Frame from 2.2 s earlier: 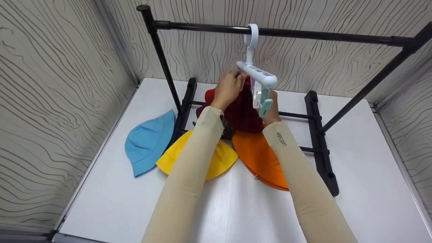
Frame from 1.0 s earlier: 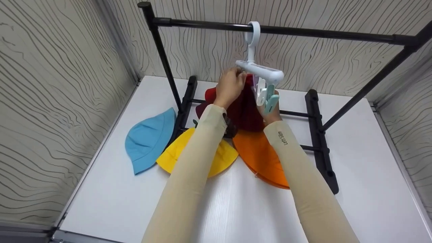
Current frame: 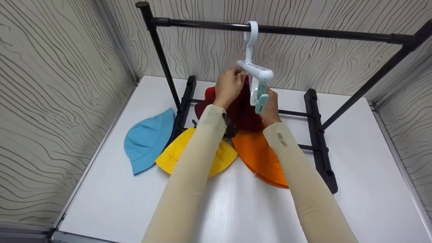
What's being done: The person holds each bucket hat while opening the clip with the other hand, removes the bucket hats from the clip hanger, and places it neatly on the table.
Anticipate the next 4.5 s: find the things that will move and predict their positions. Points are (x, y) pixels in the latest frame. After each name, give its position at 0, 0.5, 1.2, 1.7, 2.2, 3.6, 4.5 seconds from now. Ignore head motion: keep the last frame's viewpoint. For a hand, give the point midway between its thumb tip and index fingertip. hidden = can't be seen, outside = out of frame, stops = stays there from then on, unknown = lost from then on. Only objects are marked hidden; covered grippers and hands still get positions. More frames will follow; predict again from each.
maroon bucket hat: (242, 113) (241, 113) (241, 115) (242, 115) (242, 111) (245, 120) (256, 124)
left hand: (247, 79) (248, 78) (246, 78) (246, 76) (245, 76) (236, 94) (232, 108)
right hand: (260, 97) (260, 100) (253, 98) (256, 96) (262, 92) (270, 111) (284, 109)

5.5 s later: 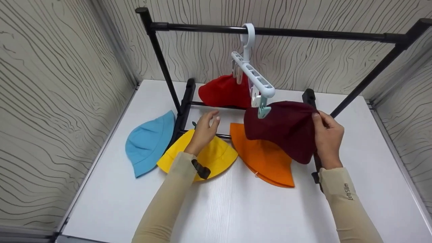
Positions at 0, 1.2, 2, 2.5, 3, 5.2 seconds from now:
maroon bucket hat: (283, 128) (314, 141) (326, 152) (326, 159) (326, 164) hidden
left hand: (225, 120) (226, 126) (226, 129) (227, 130) (226, 131) (223, 134)
right hand: (319, 117) (346, 140) (360, 154) (361, 168) (359, 175) unknown

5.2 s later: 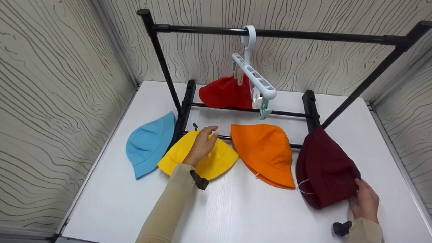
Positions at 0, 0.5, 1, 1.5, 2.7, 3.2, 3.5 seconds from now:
left hand: (224, 136) (223, 134) (220, 131) (218, 125) (219, 111) (220, 105) unknown

